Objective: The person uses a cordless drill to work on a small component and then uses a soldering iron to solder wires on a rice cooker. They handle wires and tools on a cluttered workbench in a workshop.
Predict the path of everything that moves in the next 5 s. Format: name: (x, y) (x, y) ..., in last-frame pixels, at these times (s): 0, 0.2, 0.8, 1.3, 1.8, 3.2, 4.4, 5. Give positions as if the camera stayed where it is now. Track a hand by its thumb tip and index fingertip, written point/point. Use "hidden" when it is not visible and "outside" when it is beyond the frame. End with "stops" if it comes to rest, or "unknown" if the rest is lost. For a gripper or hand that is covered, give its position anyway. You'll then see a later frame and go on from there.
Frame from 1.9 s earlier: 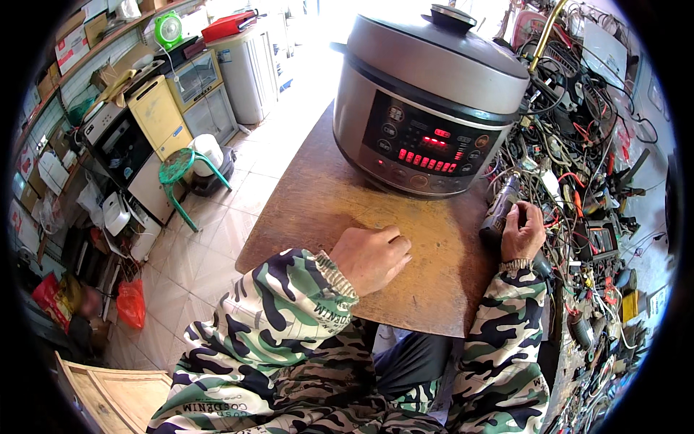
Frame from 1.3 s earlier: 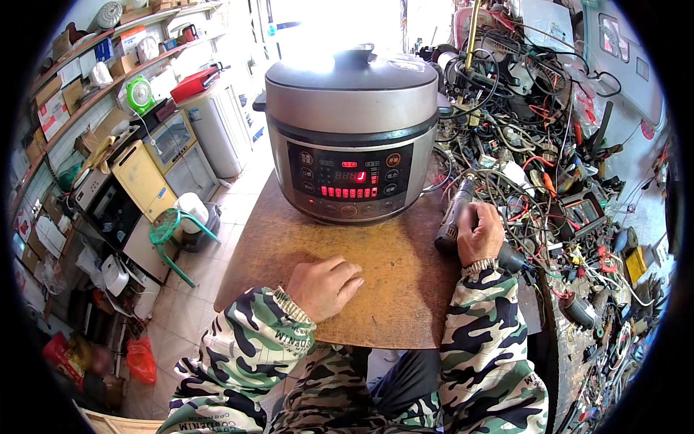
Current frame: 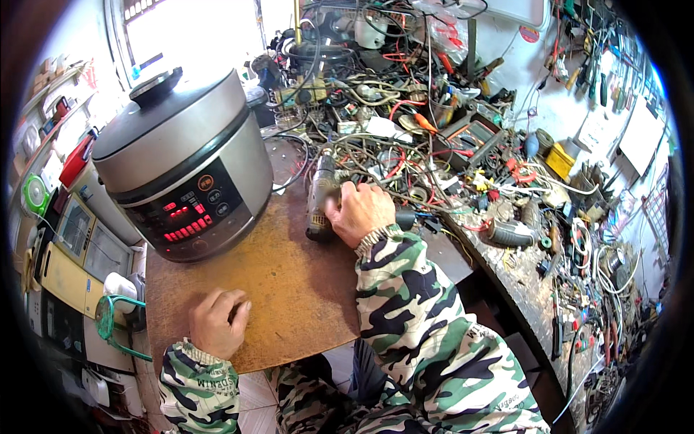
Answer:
black and yellow cordless drill: (329, 199) (329, 199) (329, 199) (329, 199) (338, 209) (341, 216) stops
left hand: (244, 306)/(240, 297) (242, 303)/(239, 296) (245, 304)/(242, 298) (310, 255)/(283, 215) (326, 234)/(296, 198) (323, 222)/(298, 198) (325, 222)/(301, 198) (329, 221)/(305, 199)
right hand: (333, 199)/(352, 199) (321, 245)/(325, 234) (413, 223)/(423, 212) (394, 231)/(411, 204) (395, 233)/(411, 199) (380, 244)/(394, 218) (382, 245)/(395, 217) (386, 245)/(398, 219)

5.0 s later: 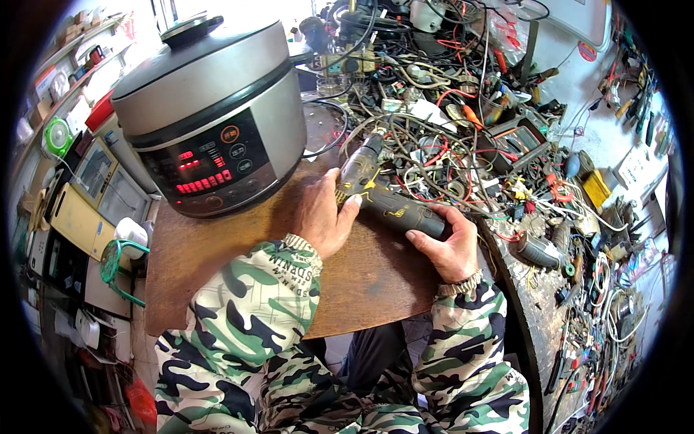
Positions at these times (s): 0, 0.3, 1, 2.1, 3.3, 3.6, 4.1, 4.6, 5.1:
black and yellow cordless drill: (374, 195) (370, 195) (372, 194) (373, 195) (360, 203) (357, 203) (361, 205) stops
left hand: (355, 199)/(334, 171) (352, 199)/(331, 169) (352, 198)/(331, 169) (356, 197)/(337, 164) (342, 207)/(345, 170) (342, 206)/(345, 169) (346, 208)/(350, 173) stops
right hand: (411, 235)/(428, 209) (408, 234)/(426, 206) (410, 232)/(423, 207) (405, 238)/(425, 207) (416, 255)/(425, 208) (416, 255)/(423, 212) stops

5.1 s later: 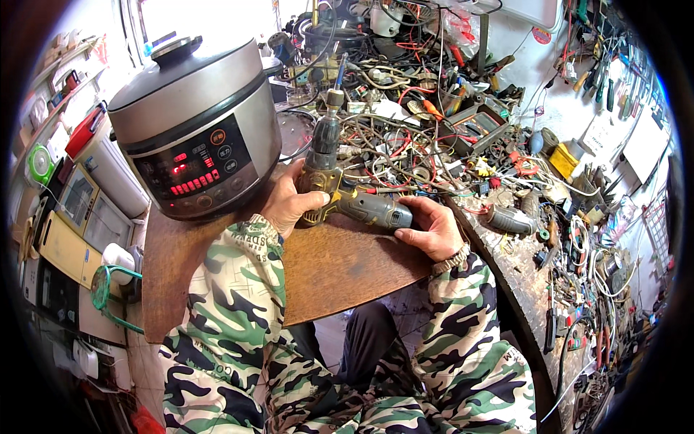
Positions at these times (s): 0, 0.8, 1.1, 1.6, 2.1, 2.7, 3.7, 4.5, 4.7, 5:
left hand: (326, 196)/(327, 165) (328, 195)/(328, 165) (334, 196)/(332, 164) (304, 155)/(328, 153) (292, 150)/(327, 158) (301, 151)/(327, 155) (318, 164)/(336, 162) (321, 195)/(330, 164) stops

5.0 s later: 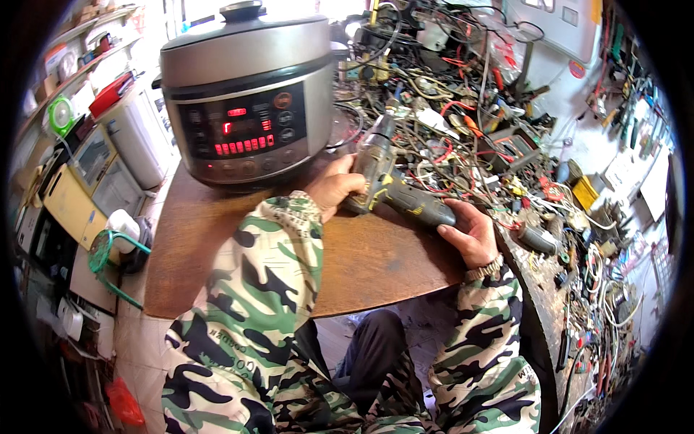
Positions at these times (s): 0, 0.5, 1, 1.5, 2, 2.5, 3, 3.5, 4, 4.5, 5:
black and yellow cordless drill: (387, 187) (400, 192) (400, 194) (398, 194) (399, 193) (400, 195) (403, 195) (403, 191) (405, 192) (401, 194) (399, 193)
left hand: (371, 187)/(383, 163) (380, 188)/(384, 171) (383, 190)/(383, 173) (381, 188)/(382, 175) (383, 187)/(385, 176) (383, 186)/(386, 178) stops

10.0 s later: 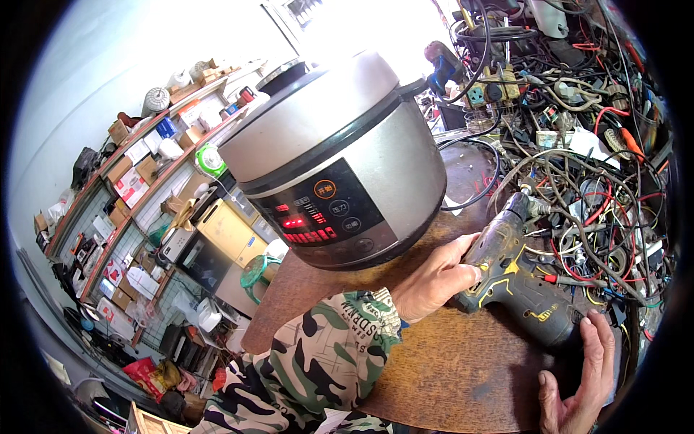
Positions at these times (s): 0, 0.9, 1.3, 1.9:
left hand: (481, 272)/(498, 238) (481, 270)/(497, 237) (482, 270)/(498, 238) (493, 265)/(510, 242)
right hand: (554, 365)/(588, 314) (557, 362)/(588, 313) (545, 377)/(590, 320) (560, 361)/(594, 312)

